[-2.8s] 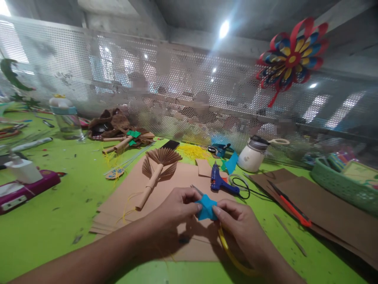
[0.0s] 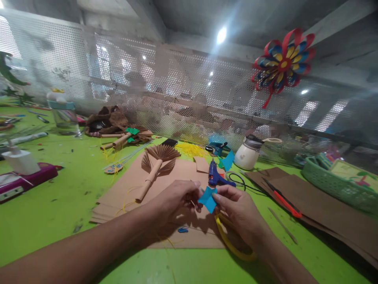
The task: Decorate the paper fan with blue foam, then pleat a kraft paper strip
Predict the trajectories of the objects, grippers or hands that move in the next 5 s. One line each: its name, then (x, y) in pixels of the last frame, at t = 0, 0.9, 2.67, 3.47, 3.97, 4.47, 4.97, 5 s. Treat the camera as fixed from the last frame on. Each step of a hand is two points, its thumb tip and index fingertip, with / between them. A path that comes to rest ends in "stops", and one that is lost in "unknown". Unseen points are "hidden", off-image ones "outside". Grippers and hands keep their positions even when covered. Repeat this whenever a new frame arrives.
blue foam star: (208, 200) (203, 196) (198, 199) stops
brown pleated paper fan with handle: (157, 166) (157, 166) (158, 164) (189, 139) (193, 147) (196, 149) stops
blue hot glue gun: (217, 177) (217, 177) (217, 177) (215, 174) (249, 156) (233, 170) (230, 170) (230, 171)
left hand: (203, 185)/(203, 201) (210, 196)/(207, 205) (156, 181)/(147, 184) (187, 164)/(182, 166) (194, 168)/(189, 171) (194, 170)/(192, 178) (196, 171)/(195, 187) (196, 171)/(195, 186)
right hand: (215, 195)/(214, 195) (217, 189)/(212, 201) (219, 183)/(217, 188) (223, 186)/(218, 174) (237, 163)/(234, 163) (229, 182)/(222, 192) (225, 182)/(220, 194) (224, 183)/(220, 195)

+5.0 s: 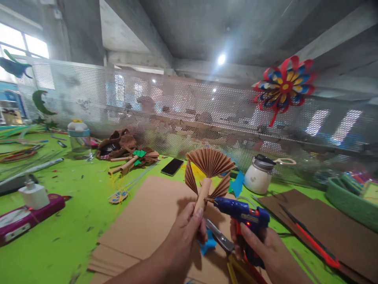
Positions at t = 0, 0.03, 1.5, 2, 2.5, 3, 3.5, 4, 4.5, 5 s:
right hand: (238, 225)/(234, 237) (238, 226)/(234, 238) (238, 225)/(236, 238) (238, 224)/(235, 238) (240, 224)/(235, 236) (239, 227)/(240, 244) (238, 227)/(241, 246) (241, 224)/(249, 248) (244, 224)/(247, 243) (239, 224)/(238, 238)

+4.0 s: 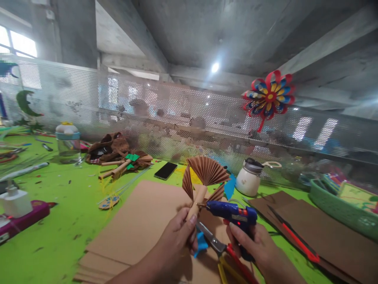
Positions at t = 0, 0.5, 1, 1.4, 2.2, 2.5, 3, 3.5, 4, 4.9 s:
blue foam star: (201, 245) (201, 245) (201, 245) (201, 245) (201, 245) (201, 245) (201, 245) (196, 244) (204, 228) (206, 226)
brown pleated paper fan with handle: (203, 188) (202, 186) (204, 188) (204, 188) (172, 167) (181, 173) (187, 177) (188, 177) (196, 187) (204, 190)
blue hot glue gun: (233, 215) (238, 212) (236, 212) (233, 212) (239, 199) (222, 200) (219, 209) (226, 214) stops
left hand: (201, 213)/(197, 227) (200, 213)/(195, 228) (200, 215)/(196, 230) (199, 215)/(195, 234) (178, 192)/(178, 196) (184, 198)/(183, 203) (188, 203)/(187, 208) (189, 204)/(188, 209) (195, 212)/(192, 223) (202, 219)/(199, 230)
right hand: (230, 224)/(239, 247) (233, 223)/(237, 243) (229, 224)/(229, 238) (229, 224)/(231, 241) (234, 202)/(234, 201) (228, 205)/(223, 199) (229, 213)/(224, 209) (203, 240)/(209, 250) (211, 227)/(216, 235) (214, 226)/(212, 232)

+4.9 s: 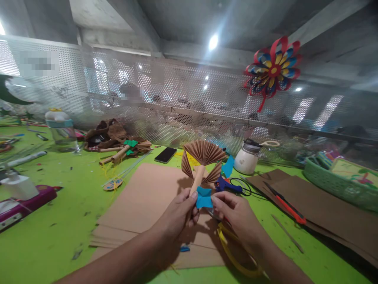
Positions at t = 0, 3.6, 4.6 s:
blue foam star: (204, 198) (198, 192) (197, 189)
left hand: (200, 194)/(197, 203) (197, 193)/(196, 206) (192, 199)/(192, 213)
right hand: (211, 199)/(209, 204) (211, 198)/(212, 220) (205, 204)/(211, 225)

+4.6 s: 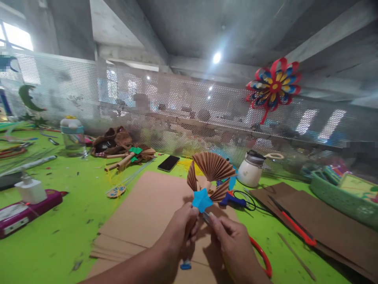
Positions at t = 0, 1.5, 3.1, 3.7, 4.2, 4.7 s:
blue foam star: (202, 200) (176, 173) hidden (135, 150) stops
brown pleated paper fan with handle: (209, 181) (176, 159) (138, 152) (137, 155) stops
left hand: (196, 211)/(195, 226) (181, 182)/(176, 189) (146, 147)/(142, 143) (207, 195)/(207, 200) (182, 186)/(182, 190) (188, 203)/(188, 207)
right hand: (210, 217)/(216, 240) (209, 224)/(215, 241) (203, 238)/(208, 255) (223, 212)/(223, 222) (234, 198)/(232, 209) (223, 197)/(221, 193)

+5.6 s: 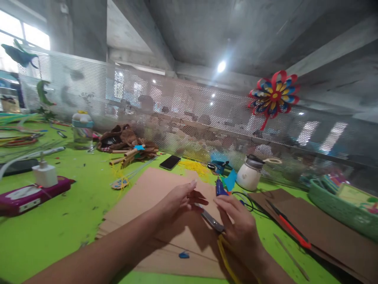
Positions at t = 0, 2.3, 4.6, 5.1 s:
small folded kraft paper piece: (206, 180) (215, 165) (198, 179) (198, 179)
left hand: (199, 181)/(205, 191) (191, 199)/(193, 197) unknown
right hand: (221, 209)/(213, 203) (223, 159)/(225, 157) (277, 201)/(272, 201) (275, 207)/(270, 206)

